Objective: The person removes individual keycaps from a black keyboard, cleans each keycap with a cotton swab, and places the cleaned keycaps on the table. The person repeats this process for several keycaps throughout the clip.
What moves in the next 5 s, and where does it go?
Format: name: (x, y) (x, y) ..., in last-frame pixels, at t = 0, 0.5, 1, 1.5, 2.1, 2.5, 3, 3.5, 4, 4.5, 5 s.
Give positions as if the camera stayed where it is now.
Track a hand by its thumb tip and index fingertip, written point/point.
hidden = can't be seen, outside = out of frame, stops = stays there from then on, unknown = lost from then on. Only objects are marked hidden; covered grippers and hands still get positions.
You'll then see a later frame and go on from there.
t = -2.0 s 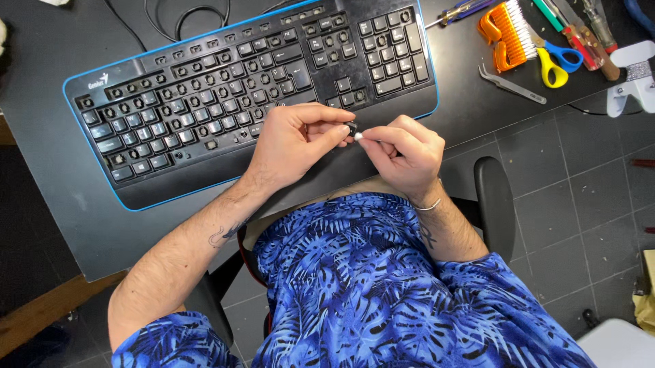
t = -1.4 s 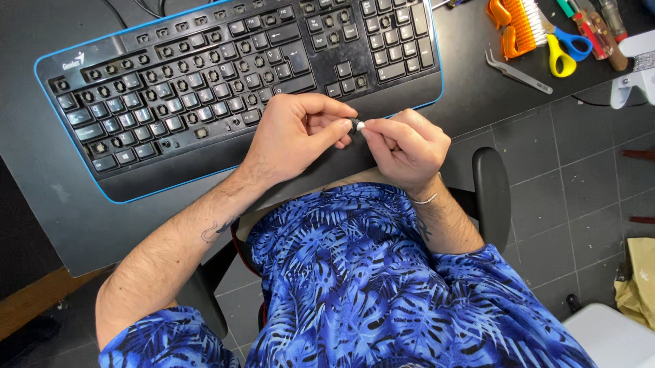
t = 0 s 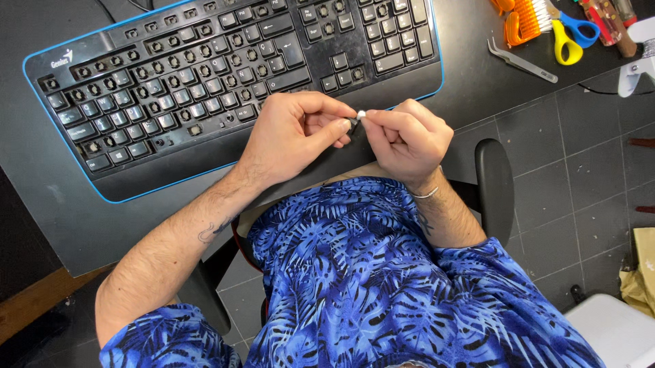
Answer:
white cotton swab: (361, 114) (356, 129) (363, 122) (355, 119) (352, 126) (355, 133) (354, 129) (352, 130) (368, 123) (360, 125) (355, 126)
black keycap: (354, 123) (351, 122) (342, 114) (348, 121) (348, 121) (347, 115) (349, 120) (348, 124) (343, 119) (342, 114) (348, 124)
left hand: (342, 125)/(351, 111) (342, 123)/(350, 109) (337, 118)/(351, 95) (342, 124)/(348, 111) (340, 123)/(346, 111) (337, 115)/(342, 104) (343, 122)/(347, 110) (343, 125)/(348, 114) (342, 123)/(350, 108) (341, 122)/(348, 104) (344, 129)/(348, 111)
right hand: (365, 111)/(368, 117) (361, 124)/(363, 129) (366, 114)/(371, 119) (362, 111)/(362, 116) (358, 120)/(357, 126) (360, 128)/(362, 134) (359, 123)/(361, 129) (359, 124)/(360, 132) (369, 115)/(374, 120) (362, 117)/(367, 121) (361, 118)/(363, 125)

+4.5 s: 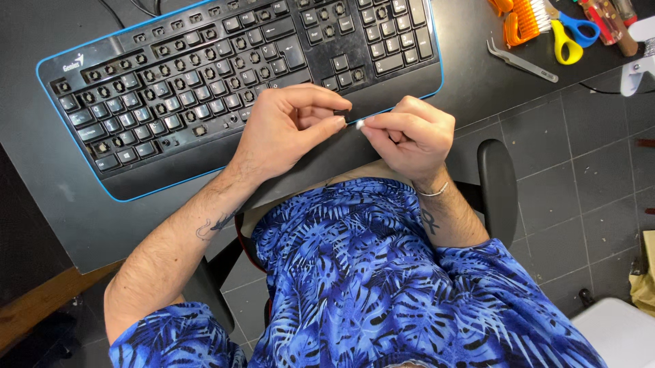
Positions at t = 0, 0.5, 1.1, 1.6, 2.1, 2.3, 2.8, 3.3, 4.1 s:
black keycap: (342, 113) (348, 123) (353, 123) (353, 122) (341, 108) (347, 117) (349, 120) (350, 120) (341, 106)
left hand: (341, 121)/(348, 104) (344, 128)/(348, 110) (348, 130)/(352, 113) (346, 127)/(349, 111) (336, 110)/(340, 93) (341, 119)/(343, 103) (342, 121)/(346, 109) (342, 121)/(346, 109) (337, 111)/(340, 92)

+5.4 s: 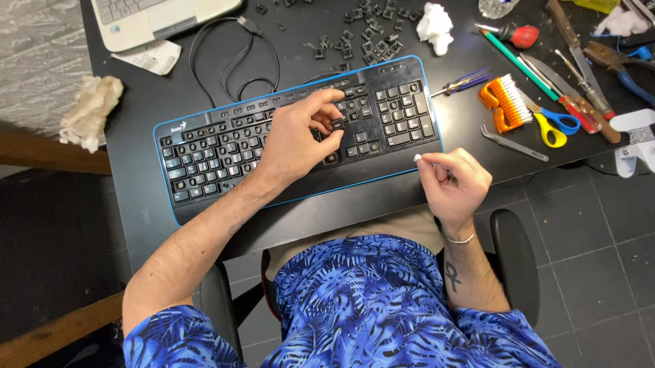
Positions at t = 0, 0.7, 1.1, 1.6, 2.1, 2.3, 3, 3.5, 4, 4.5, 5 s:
black keycap: (338, 125) (354, 115) stops
black keycap: hidden hidden hidden hidden hidden hidden hidden hidden (357, 11) outside (344, 46)
left hand: (338, 132)/(342, 93) (350, 126)/(357, 110) (354, 122)/(360, 106) (355, 118)/(360, 110) (347, 105)/(362, 98) (330, 111)/(352, 90) (368, 114)/(381, 79) (351, 15)/(350, 2) (355, 20)/(345, 29) outside (340, 47)/(349, 27)

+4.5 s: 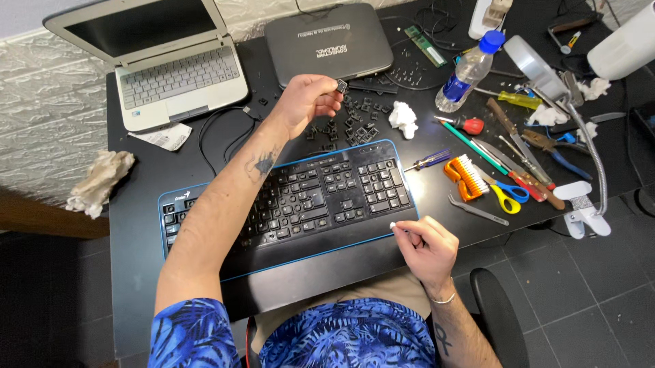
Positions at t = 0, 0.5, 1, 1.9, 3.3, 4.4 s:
white cotton swab: (393, 226) (395, 224) (389, 233) (352, 247) (345, 245) (344, 247)
black keycap: (341, 87) (330, 136) (343, 250) (336, 243) stops
left hand: (337, 86)/(342, 90) (327, 137)/(335, 122) (336, 252)/(349, 235) (330, 238)/(340, 236) (333, 245)/(342, 240) (332, 245)/(340, 240)
right hand: (395, 224)/(397, 225) (397, 222)/(398, 223) (390, 230)/(394, 232) (356, 240)/(357, 244) (352, 241)/(349, 244) (350, 244)/(348, 248)

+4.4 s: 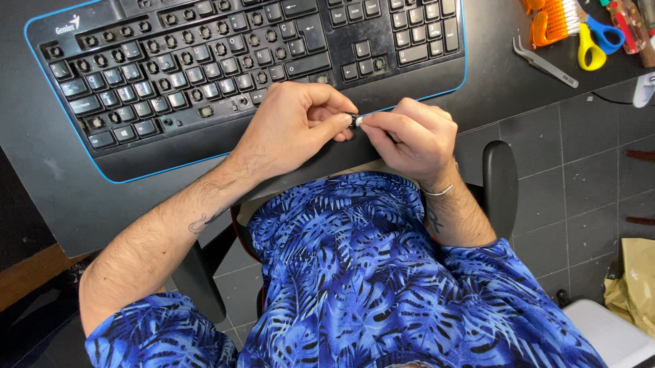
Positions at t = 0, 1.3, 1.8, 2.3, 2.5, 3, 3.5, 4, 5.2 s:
white cotton swab: (359, 121) (363, 124) (366, 122) (362, 128) (362, 129) (368, 124) (363, 128) (371, 120) (372, 122)
left hand: (344, 119)/(356, 112) (350, 125)/(360, 115) (352, 122)/(362, 112) (352, 121)/(360, 113) (353, 120)/(362, 112) (353, 122)/(362, 112) (353, 120)/(362, 111) (351, 114)/(363, 86) (359, 122)/(359, 106)
right hand: (368, 116)/(365, 122) (372, 117)/(372, 125) (374, 113)/(375, 123) (369, 124)/(369, 130) (370, 124)/(368, 130) (375, 118)/(375, 125) (372, 122)/(371, 132) (379, 114)/(379, 123) (377, 117)/(377, 123)

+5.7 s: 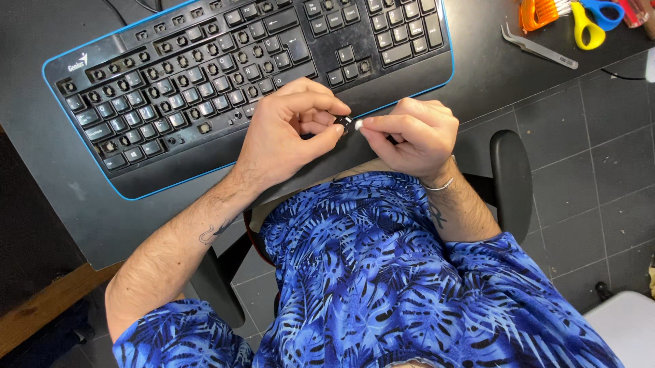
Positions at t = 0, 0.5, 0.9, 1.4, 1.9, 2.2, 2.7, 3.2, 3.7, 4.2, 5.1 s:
white cotton swab: (359, 125) (354, 124) (352, 129) (351, 128) (353, 134) (352, 126) (358, 124) (353, 124) (352, 124) (353, 126) (346, 134)
left hand: (339, 128)/(343, 107) (345, 128)/(350, 114) (342, 125)/(348, 113) (341, 125)/(347, 113) (340, 121)/(344, 108) (347, 130)/(354, 118) (341, 124)/(347, 112) (343, 128)/(351, 117) (342, 127)/(351, 117) (340, 122)/(346, 110) (337, 121)/(343, 109)
right hand: (366, 117)/(366, 124) (363, 118)/(360, 125) (360, 121)/(359, 129) (361, 122)/(358, 130) (360, 128)/(361, 136) (361, 119)/(360, 127) (366, 116)/(363, 124) (362, 119)/(360, 129) (361, 119)/(359, 129) (362, 120)/(361, 129) (356, 128)/(356, 137)

